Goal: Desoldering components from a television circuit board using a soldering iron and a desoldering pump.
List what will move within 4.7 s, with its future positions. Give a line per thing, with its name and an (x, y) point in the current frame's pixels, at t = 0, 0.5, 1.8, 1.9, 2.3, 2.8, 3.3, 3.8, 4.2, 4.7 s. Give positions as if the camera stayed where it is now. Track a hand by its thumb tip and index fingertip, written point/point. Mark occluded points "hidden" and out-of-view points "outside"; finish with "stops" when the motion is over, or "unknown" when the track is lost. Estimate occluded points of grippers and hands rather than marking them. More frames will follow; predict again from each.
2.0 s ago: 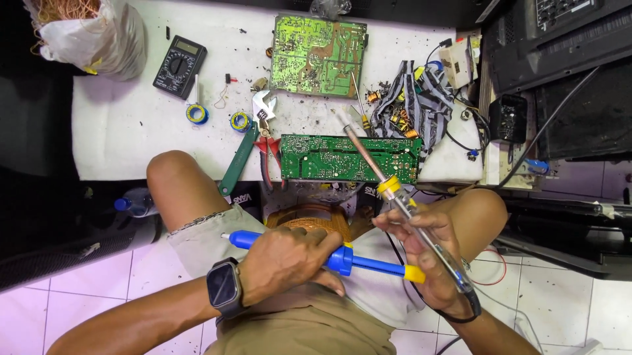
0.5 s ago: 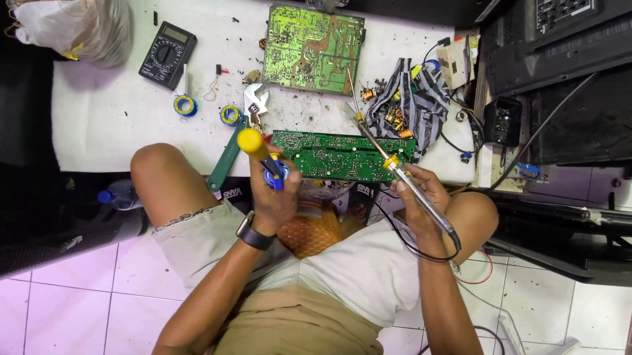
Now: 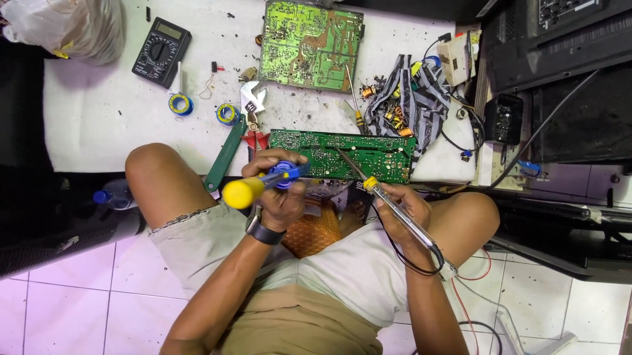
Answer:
blue and yellow desoldering pump: (282, 177) (290, 187) (304, 217) (304, 216) (303, 216) (301, 213) stops
soldering iron: (383, 196) (383, 197) (376, 191) (376, 191) (389, 183) stops
left hand: (299, 182)/(273, 160) (317, 177)/(298, 173) (334, 204)/(314, 209) (334, 205)/(314, 210) (332, 203)/(314, 209) (330, 201)/(312, 207) stops
right hand: (377, 199)/(382, 188) (377, 200)/(382, 188) (372, 195)/(376, 183) (369, 197)/(374, 186) (384, 184)/(390, 177) stops

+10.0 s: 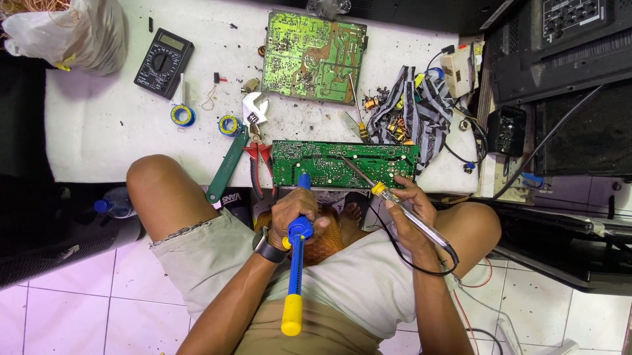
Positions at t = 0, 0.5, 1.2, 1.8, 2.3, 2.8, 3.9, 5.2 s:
blue and yellow desoldering pump: (300, 230) (299, 230) (291, 194) (321, 148) (321, 144) (317, 173) (294, 270) (326, 297)
soldering iron: (391, 198) (391, 198) (392, 196) (392, 197) (392, 197) (398, 204) (389, 251) (357, 272)
left hand: (327, 216)/(312, 221) (325, 216)/(310, 221) (300, 225)/(299, 178) (314, 178)/(329, 126) (315, 170)/(327, 123) (324, 199)/(327, 153) (288, 268)/(297, 259) (344, 293)/(351, 282)
right hand: (387, 199)/(393, 193) (388, 200)/(393, 193) (387, 198)/(394, 192) (388, 198)/(395, 192) (388, 198)/(395, 193) (396, 206)/(399, 200) (410, 266)/(392, 243) (364, 287)/(351, 266)

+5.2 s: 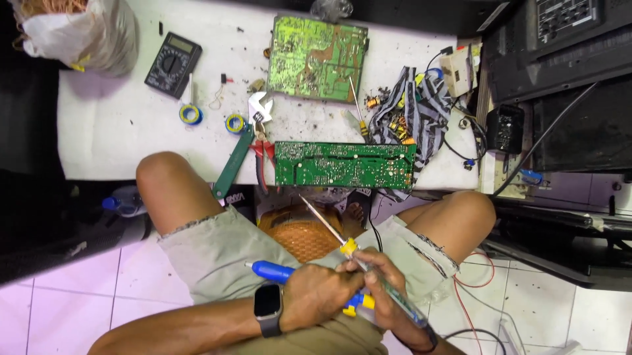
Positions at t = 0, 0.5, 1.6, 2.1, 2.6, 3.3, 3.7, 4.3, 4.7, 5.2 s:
blue and yellow desoldering pump: (331, 289) (322, 256) (296, 206) (292, 207) (294, 210) (291, 220) (265, 205) (264, 189) (290, 214) (296, 209)
soldering iron: (361, 262) (407, 198) (390, 198) (391, 200) (386, 202) (388, 198) (390, 197) (385, 195) stops
left hand: (349, 285)/(355, 275) (335, 280)/(333, 245) (314, 230)/(299, 190) (312, 230)/(296, 193) (316, 232)/(302, 197) (312, 245)/(297, 206) (287, 195)/(277, 195) (286, 181)/(275, 180) (309, 220)/(302, 200) (314, 216)/(311, 191)
right hand: (369, 276)/(355, 257) (401, 205)/(409, 184) (382, 198)/(382, 185) (385, 199)/(385, 187) (380, 199)/(382, 186) (381, 197)/(384, 184) (383, 196)/(386, 186) (378, 194)/(382, 183) stops

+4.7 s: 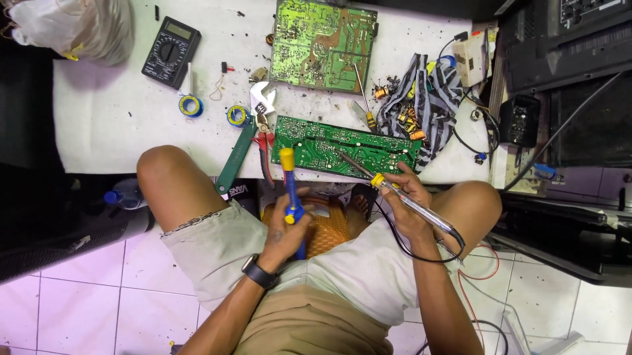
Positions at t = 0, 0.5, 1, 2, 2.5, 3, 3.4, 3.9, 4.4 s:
blue and yellow desoldering pump: (294, 209) (300, 204) (258, 182) (263, 160) (314, 113) (316, 116) (316, 113) (315, 118) (321, 126)
left hand: (314, 216)/(307, 195) (319, 212)/(317, 185) (287, 185)/(272, 146) (284, 160)/(278, 136) (317, 126)/(336, 112) (326, 130)/(332, 120) (327, 129)/(329, 119) (328, 131)/(329, 124) (332, 140)/(335, 131)

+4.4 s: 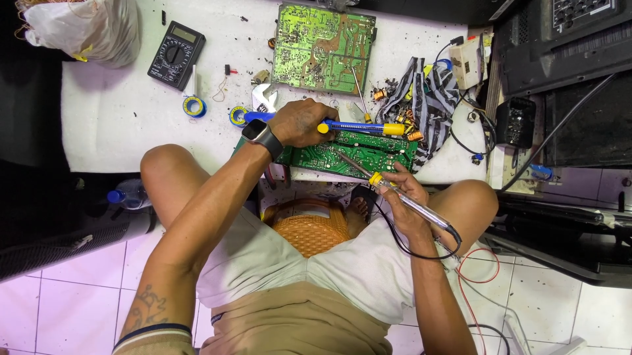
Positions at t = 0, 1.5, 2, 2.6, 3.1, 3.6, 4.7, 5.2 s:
blue and yellow desoldering pump: (320, 124) (317, 123) (318, 126) (320, 128) (316, 111) (241, 116) (330, 222) (338, 223)
left hand: (331, 138)/(333, 130) (328, 138)/(328, 135) (328, 138)/(328, 135) (329, 139)/(329, 136) (327, 122)/(330, 113) (272, 103)/(266, 95) (335, 234)/(337, 208) (340, 232)/(360, 212)

